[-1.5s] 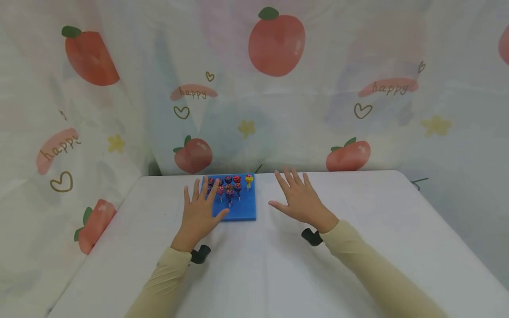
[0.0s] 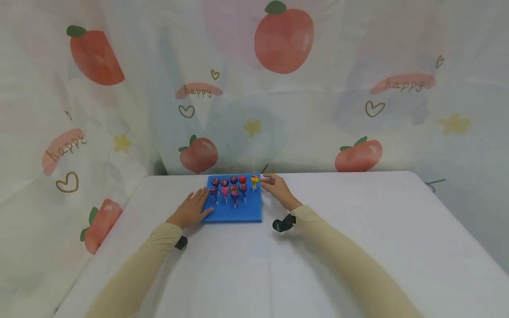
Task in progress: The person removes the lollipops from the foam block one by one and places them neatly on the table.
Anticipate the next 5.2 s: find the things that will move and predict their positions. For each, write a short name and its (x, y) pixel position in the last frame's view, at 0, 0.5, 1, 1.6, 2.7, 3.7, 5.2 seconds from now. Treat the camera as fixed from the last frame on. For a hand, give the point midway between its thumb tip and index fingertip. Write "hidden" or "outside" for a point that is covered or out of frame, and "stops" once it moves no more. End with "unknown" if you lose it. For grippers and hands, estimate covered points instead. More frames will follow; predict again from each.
yellow lollipop: (254, 181) (255, 181) (254, 181) (253, 181) (255, 180) (274, 171) (279, 192)
right hand: (270, 179) (262, 182) (261, 185) (261, 186) (262, 184) (281, 177) (289, 199)

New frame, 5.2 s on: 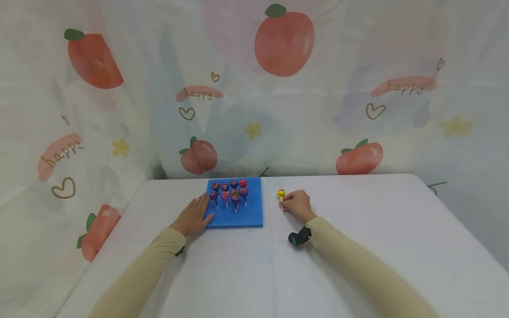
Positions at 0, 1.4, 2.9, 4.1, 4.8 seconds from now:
right hand: (291, 202) (289, 203) (266, 193) (254, 197) (253, 199)

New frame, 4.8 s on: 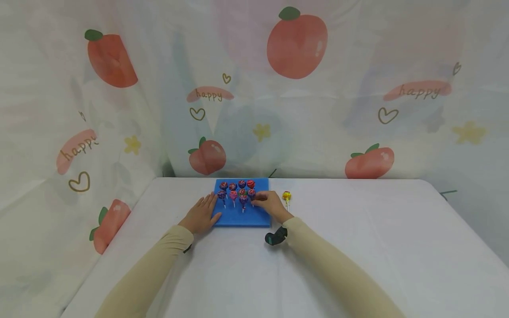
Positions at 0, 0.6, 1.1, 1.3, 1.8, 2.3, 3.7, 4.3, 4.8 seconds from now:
purple lollipop: (252, 193) (253, 193) (255, 192) (256, 191) (258, 189) (260, 188) (283, 181) (293, 183) (296, 188)
right hand: (260, 200) (261, 200) (263, 198) (263, 197) (265, 195) (267, 194) (290, 188) (301, 190) (306, 195)

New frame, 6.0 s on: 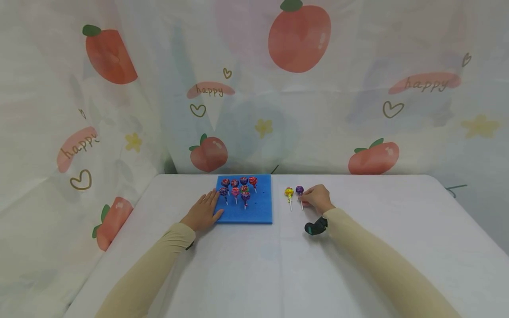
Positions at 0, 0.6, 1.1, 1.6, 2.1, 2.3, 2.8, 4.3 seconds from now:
right hand: (309, 197) (309, 199) (309, 199) (309, 200) (310, 200) (311, 201) (308, 196) (270, 183)

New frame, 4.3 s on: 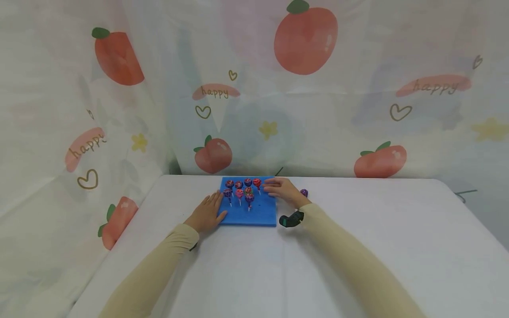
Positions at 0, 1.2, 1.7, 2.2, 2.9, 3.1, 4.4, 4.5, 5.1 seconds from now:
red lollipop: (257, 183) (257, 182) (258, 182) (258, 180) (260, 177) (261, 175) (296, 174) (300, 174) (313, 179)
right hand: (274, 185) (267, 186) (267, 186) (268, 184) (270, 181) (271, 180) (303, 179) (308, 179) (321, 184)

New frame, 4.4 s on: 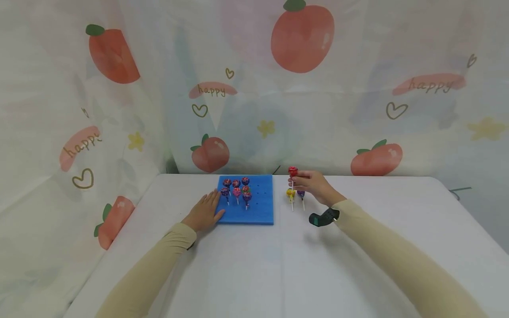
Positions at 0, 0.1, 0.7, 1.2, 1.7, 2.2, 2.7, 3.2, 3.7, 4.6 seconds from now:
red lollipop: (293, 172) (297, 173) (310, 178) (316, 182) (315, 188) (312, 192) stops
right hand: (300, 177) (305, 178) (318, 182) (324, 187) (325, 192) (323, 196) stops

